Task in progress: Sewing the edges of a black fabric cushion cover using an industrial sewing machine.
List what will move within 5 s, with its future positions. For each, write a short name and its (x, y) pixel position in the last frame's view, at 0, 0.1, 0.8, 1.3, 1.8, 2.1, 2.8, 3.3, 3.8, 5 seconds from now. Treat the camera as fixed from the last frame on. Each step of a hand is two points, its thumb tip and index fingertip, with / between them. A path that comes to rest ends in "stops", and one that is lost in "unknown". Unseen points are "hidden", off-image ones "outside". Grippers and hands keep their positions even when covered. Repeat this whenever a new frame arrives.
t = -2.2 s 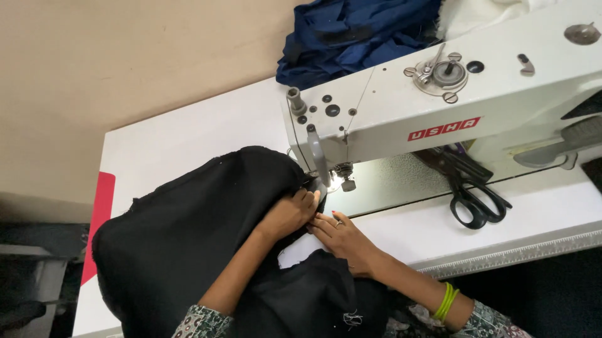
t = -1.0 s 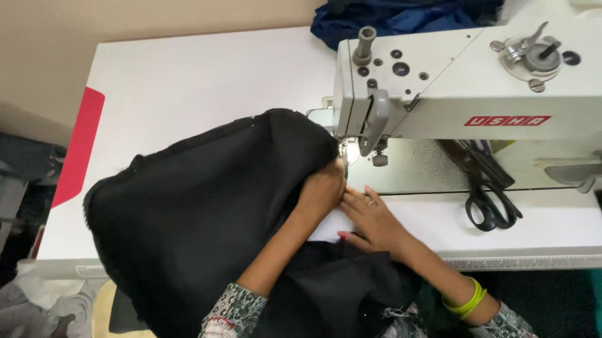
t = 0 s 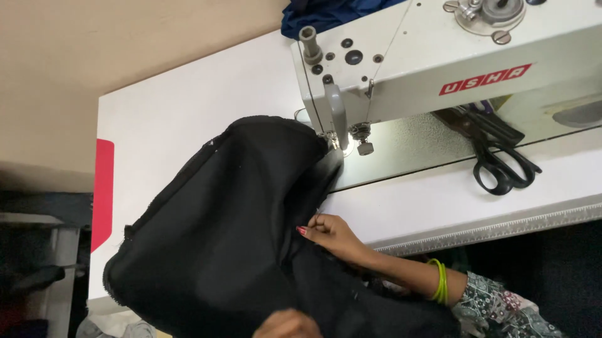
black fabric cushion cover: (240, 235) (243, 235) (251, 231) (253, 228) (253, 233) (248, 234) (245, 241) (246, 243) (239, 233) (239, 226)
left hand: (300, 327)/(293, 305) (308, 280)/(294, 255) (275, 196)/(256, 164) (307, 187)/(301, 154) (324, 205)/(317, 168) (326, 216)/(320, 178) (316, 182)/(319, 158) (312, 214)/(298, 181) (312, 214)/(299, 181) (241, 266)/(252, 292)
right hand: (307, 231)/(308, 234) (309, 234)/(311, 236) (318, 247)/(323, 246) (320, 248)/(325, 247) (331, 257)/(331, 254) (327, 252)/(325, 255) (325, 252)/(323, 254) (325, 256)/(324, 254) (319, 247)/(316, 248) (309, 246)/(310, 248)

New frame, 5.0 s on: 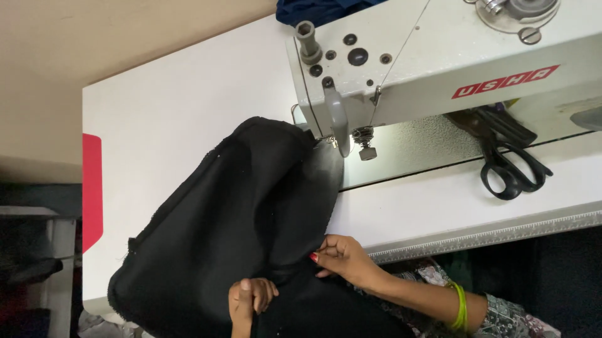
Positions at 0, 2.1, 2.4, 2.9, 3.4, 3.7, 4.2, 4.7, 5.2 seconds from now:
black fabric cushion cover: (240, 237) (244, 234) (236, 232) (240, 232) (243, 234) (229, 237) (229, 233) (228, 230) (233, 230)
right hand: (316, 255)/(317, 257) (314, 250)/(314, 251) (300, 250)/(300, 249) (307, 251)/(301, 244) (331, 259)/(318, 244) (345, 249)/(332, 238) (335, 200)/(321, 186) (320, 254)/(306, 239) (313, 240)/(310, 236)

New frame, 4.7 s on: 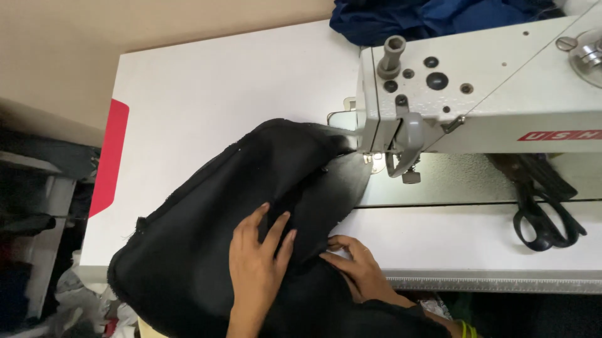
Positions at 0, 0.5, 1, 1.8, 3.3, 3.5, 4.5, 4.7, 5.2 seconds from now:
black fabric cushion cover: (246, 233) (249, 234) (251, 231) (260, 230) (254, 229) (259, 226) (256, 224) (256, 228) (253, 231)
left hand: (297, 234)/(288, 213) (284, 240)/(282, 226) (280, 235)/(293, 225) (314, 237)/(303, 210) outside (295, 330)/(278, 334) (321, 268)/(319, 255) (321, 268)/(319, 257) (318, 271)/(318, 260)
right hand: (332, 271)/(320, 254) (325, 256)/(322, 251) (328, 268)/(325, 267) (329, 270)/(324, 273) (328, 265)/(324, 271) (327, 265)/(324, 270) (346, 260)/(335, 249) (337, 251)/(318, 235) (335, 231)/(306, 190)

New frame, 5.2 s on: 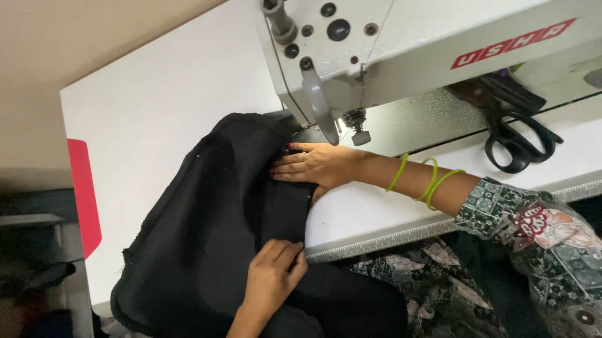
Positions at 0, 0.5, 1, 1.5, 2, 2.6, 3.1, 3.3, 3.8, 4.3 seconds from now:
black fabric cushion cover: (226, 233) (220, 234) (219, 236) (216, 226) (226, 237) (242, 240) (250, 242) (239, 239) (252, 241) (256, 244)
left hand: (302, 255)/(299, 244) (286, 247)/(285, 241) (284, 245)/(283, 241) (267, 229)/(269, 226) (277, 247)/(276, 238) (312, 254)/(309, 245) (326, 247)/(321, 239) (319, 246)/(314, 237) (322, 242)/(318, 236) (335, 239)/(330, 232)
right hand: (313, 209)/(273, 176) (338, 157)/(322, 151) (330, 157)/(332, 146) (333, 148)/(335, 138) (343, 158)/(336, 158) (358, 160)/(334, 157) (362, 157)/(345, 148) (349, 188)/(334, 183) (353, 182)/(343, 179) (353, 176)/(346, 174)

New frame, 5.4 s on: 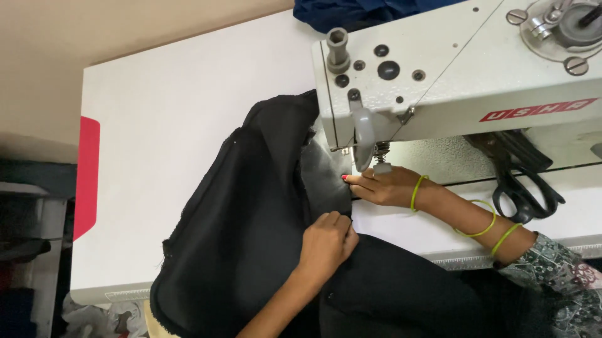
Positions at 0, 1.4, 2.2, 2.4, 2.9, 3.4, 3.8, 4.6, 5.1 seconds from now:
black fabric cushion cover: (265, 227) (275, 220) (278, 223) (276, 222) (275, 218) (275, 212) (278, 208) (290, 196) (291, 190)
left hand: (354, 230)/(347, 231) (355, 222)/(352, 218) (355, 212)/(352, 209) (354, 206)/(351, 204) (356, 203)/(352, 199) (358, 193)/(353, 190) (360, 192)/(352, 193) (346, 174)/(340, 158) (344, 176)/(347, 161)
right hand: (368, 190)/(358, 187) (368, 200)/(342, 192) (375, 168)/(344, 172) (374, 181)/(345, 175) (372, 189)/(353, 183) (375, 189)/(360, 182) (364, 189)/(365, 195) (373, 190)/(378, 199) (381, 181)/(386, 190)

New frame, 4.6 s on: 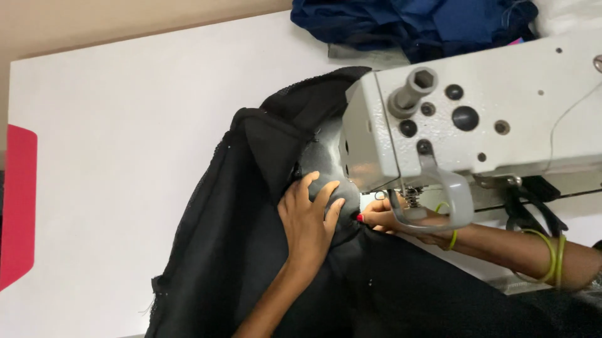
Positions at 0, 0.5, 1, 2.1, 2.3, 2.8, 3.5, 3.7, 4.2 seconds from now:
black fabric cushion cover: (273, 223) (272, 213) (269, 216) (273, 225) (274, 225) (280, 223) (285, 223) (285, 222) (290, 219)
left hand: (340, 204)/(335, 186) (336, 204)/(340, 189) (334, 192)/(335, 180) (340, 201)/(336, 175) (341, 202)/(335, 173) (342, 202)/(332, 174) (339, 200)/(326, 173) stops
right hand: (363, 219)/(367, 227) (370, 209)/(374, 218) (366, 207)/(375, 221) (371, 222)/(364, 201) (371, 221)/(363, 202) (374, 217)/(367, 201) (375, 212)/(369, 198) (375, 212)/(369, 198) (375, 206)/(370, 194)

